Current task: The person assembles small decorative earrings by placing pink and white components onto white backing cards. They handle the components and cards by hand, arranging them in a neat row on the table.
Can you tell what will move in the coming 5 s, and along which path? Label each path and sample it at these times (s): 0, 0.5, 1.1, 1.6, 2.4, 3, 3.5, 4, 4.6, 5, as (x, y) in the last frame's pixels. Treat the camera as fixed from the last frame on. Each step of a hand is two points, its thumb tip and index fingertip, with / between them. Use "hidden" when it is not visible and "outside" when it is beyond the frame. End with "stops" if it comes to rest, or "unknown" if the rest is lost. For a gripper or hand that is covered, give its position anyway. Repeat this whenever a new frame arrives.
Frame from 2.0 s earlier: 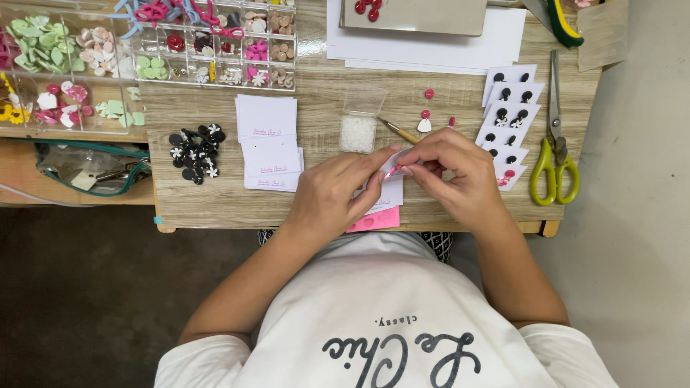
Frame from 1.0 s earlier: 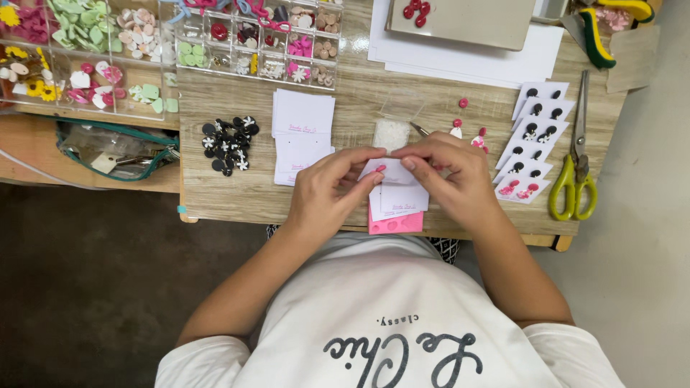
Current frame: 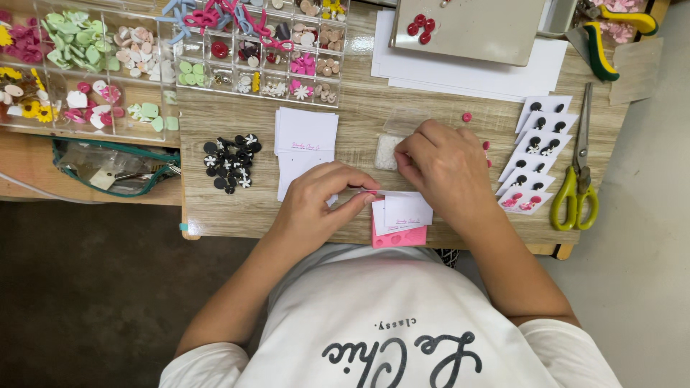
white earring backing card: (377, 193) (380, 192) (381, 192) (383, 194) (385, 196) (386, 201) (410, 213) (417, 215) (412, 214) (411, 212)
pink and white dangle earring: (370, 194) (373, 193) (374, 193) (375, 195) (376, 196) (375, 198) (392, 209) (398, 209) (392, 208) (388, 206)
left hand: (373, 194)/(376, 187) (375, 193)/(379, 186) (377, 193)/(379, 185) (376, 194)/(380, 187) (376, 197)/(379, 189) (377, 198)/(380, 190) (394, 211)/(397, 203) (399, 213)/(402, 201) (395, 210)/(398, 200) (392, 209)/(393, 198)
right hand: (403, 153)/(405, 152) (398, 154)/(400, 152) (400, 153)/(404, 148) (398, 156)/(401, 152) (395, 156)/(400, 153) (391, 166)/(403, 162) (404, 174)/(417, 172) stops

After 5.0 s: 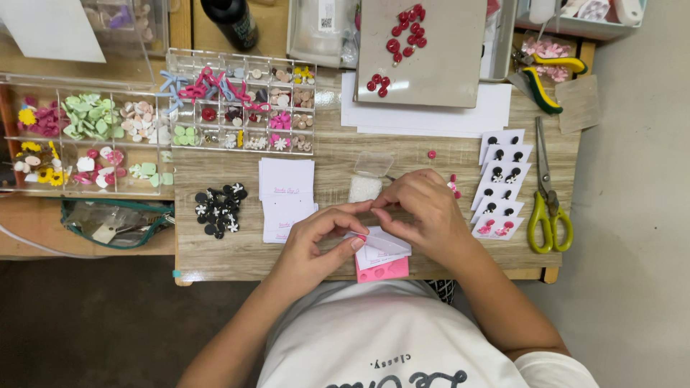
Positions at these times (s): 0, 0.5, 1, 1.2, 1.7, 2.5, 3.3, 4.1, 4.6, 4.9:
white earring backing card: (382, 242) (380, 241) (380, 247) (385, 248) (402, 258) (405, 274) (435, 260) (389, 208) (395, 211) (399, 220)
pink and white dangle earring: (360, 238) (359, 236) (363, 238) (368, 240) (384, 254) hidden hidden (374, 209) (381, 213) (384, 221)
pink and white dangle earring: hidden hidden (429, 179) (429, 179) (429, 179) (429, 179) (429, 179) (428, 180) (434, 207) (431, 214)
left hand: (364, 241)/(364, 231) (363, 239)/(364, 230) (365, 241)/(364, 233) (370, 243)/(367, 231) (385, 256)/(384, 248) (384, 264)/(382, 249) (415, 247)/(408, 236) (357, 206)/(356, 194) (374, 211)/(380, 181) (379, 218)/(387, 187)
right hand: (373, 210)/(382, 207) (373, 210)/(378, 206) (376, 232)/(380, 228) (382, 230)/(382, 228) (396, 236)/(394, 232) (397, 259)/(395, 253) (432, 241)/(423, 236) (427, 181)/(439, 181) (448, 202)/(435, 194) (441, 208)/(429, 191)

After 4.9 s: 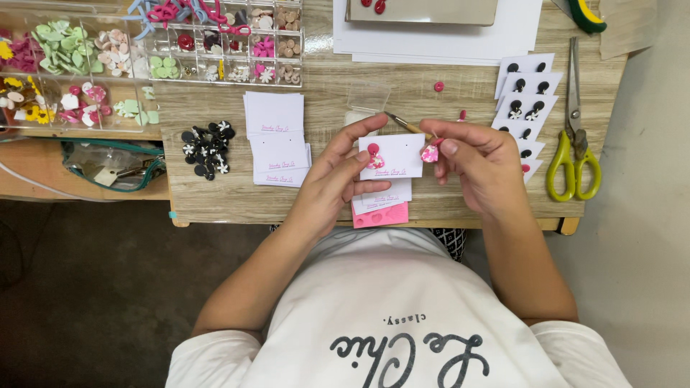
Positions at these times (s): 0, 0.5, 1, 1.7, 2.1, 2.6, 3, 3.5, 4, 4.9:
pink and white dangle earring: (431, 152) (409, 167) (406, 170) (408, 145) (409, 143) (412, 147) (410, 153) (408, 149) (410, 146) (403, 145)
left hand: (367, 153)/(380, 120) (372, 160)/(388, 133) (378, 163)/(398, 139) (375, 161)/(383, 123) (381, 161)/(384, 122) (387, 166)/(390, 128) (384, 168)/(391, 136) (384, 164)/(389, 131) (383, 167)/(389, 135) (381, 162)/(384, 130)
right hand: (442, 145)/(430, 126) (422, 169)/(422, 152) (415, 165)/(418, 153) (399, 168)/(401, 161) (393, 168)/(399, 162) (398, 167)/(402, 168) (418, 151)/(422, 152) (395, 172)/(400, 169) (400, 166)/(402, 166) (398, 167)/(402, 162)

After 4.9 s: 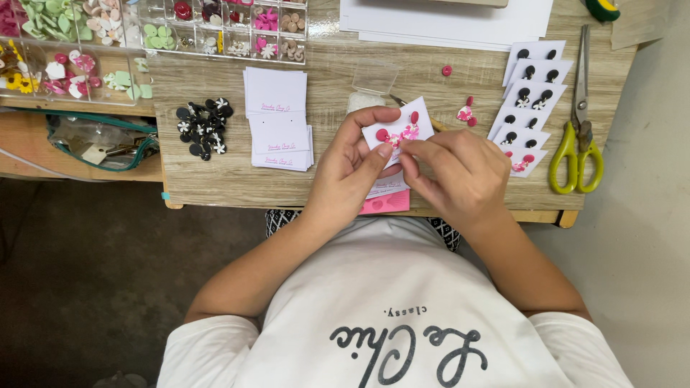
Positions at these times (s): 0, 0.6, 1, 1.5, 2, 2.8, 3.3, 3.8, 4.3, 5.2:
white earring backing card: (399, 131) (399, 132) (400, 136) (405, 138) (400, 139) (388, 168) (360, 167) (322, 169) (317, 164) (319, 157)
pink and white dangle earring: (389, 139) (391, 141) (392, 144) (399, 142) (390, 144) (375, 172) (345, 169) (305, 168) (302, 162) (304, 158)
pink and white dangle earring: (411, 128) (411, 130) (417, 129) (426, 130) (414, 140) (401, 174) (369, 169) (334, 164) (331, 159) (335, 154)
left hand: (388, 145)/(392, 112) (392, 148)/(395, 114) (387, 155)/(395, 125) (397, 149)/(404, 116) (391, 149)/(394, 117) (373, 171)/(387, 144) (339, 169)/(354, 145) (330, 168)/(329, 155) (330, 163)/(325, 156) (331, 158)/(327, 147)
right hand: (406, 151)/(410, 146) (402, 150)/(408, 149) (409, 147)/(411, 149) (433, 138)/(434, 142) (424, 156)/(427, 150) (438, 150)/(436, 143) (384, 160)/(389, 151) (354, 141)/(354, 146) (369, 107)/(367, 104) (368, 109)/(371, 113)

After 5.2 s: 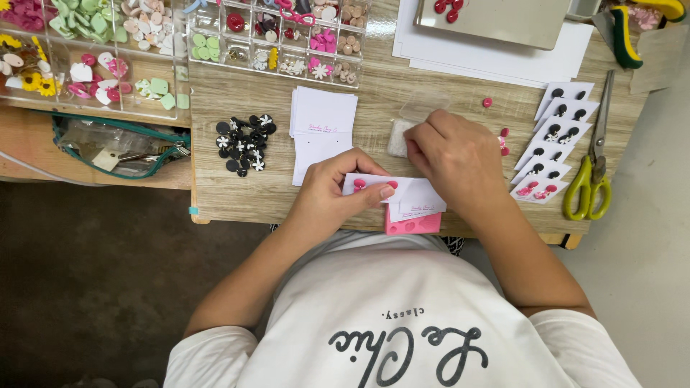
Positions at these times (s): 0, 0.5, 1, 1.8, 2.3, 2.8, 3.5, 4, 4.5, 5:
white earring backing card: (374, 186) (380, 185) (389, 185) (363, 227) (370, 229) (373, 230) (385, 224) (395, 218) (385, 207) (374, 185)
pink and white dangle earring: (359, 186) (364, 184) (374, 185) (336, 236) (342, 236) (349, 229) (364, 218) (373, 210) (366, 199) (355, 178)
pink and white dangle earring: (391, 185) (398, 186) (408, 188) hidden hidden hidden (399, 230) (405, 227) (398, 211) (382, 186)
left hand: (388, 189)/(382, 177) (396, 193)/(392, 177) (408, 192)/(405, 177) (378, 241)/(373, 229) (383, 245)/(379, 231) (387, 237)/(379, 218) (396, 229)/(391, 213) (404, 222)/(398, 204) (397, 211)/(392, 194) (360, 181)/(366, 166)
right hand: (414, 137)/(419, 142) (421, 139)/(423, 134) (431, 158)/(429, 155) (386, 210)/(384, 205) (393, 217)/(391, 210) (394, 229)/(390, 221) (405, 227)/(402, 221) (416, 221)/(414, 215) (405, 209)/(405, 204) (413, 140)/(414, 138)

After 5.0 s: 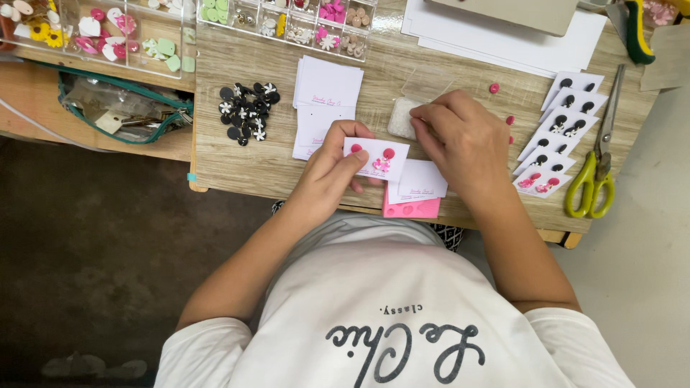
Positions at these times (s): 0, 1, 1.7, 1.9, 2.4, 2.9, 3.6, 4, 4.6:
white earring backing card: (375, 158) (406, 161) (436, 182) (436, 182) (438, 187) (434, 197) (405, 191) (397, 177) (465, 173)
pink and white dangle earring: (357, 151) (389, 152) hidden hidden hidden (423, 187) (395, 171) (389, 170) (444, 165)
pink and white dangle earring: (384, 161) (413, 167) (431, 181) (435, 185) (448, 196) (442, 214) (403, 200) (404, 195) (471, 179)
left hand: (361, 154)/(369, 139) (389, 149)/(406, 141) (424, 181)/(423, 169) (423, 183)/(423, 170) (425, 184)/(425, 171) (420, 187)/(422, 172) (394, 168)/(406, 158) (387, 168)/(399, 163) (446, 165)/(449, 155)
right hand: (418, 117)/(419, 116) (430, 116)/(430, 116) (433, 159)/(431, 153) (434, 162)/(432, 157) (437, 169)/(434, 165) (433, 190)/(437, 178) (417, 127)/(426, 126) (418, 116)/(425, 115) (486, 203)/(485, 167)

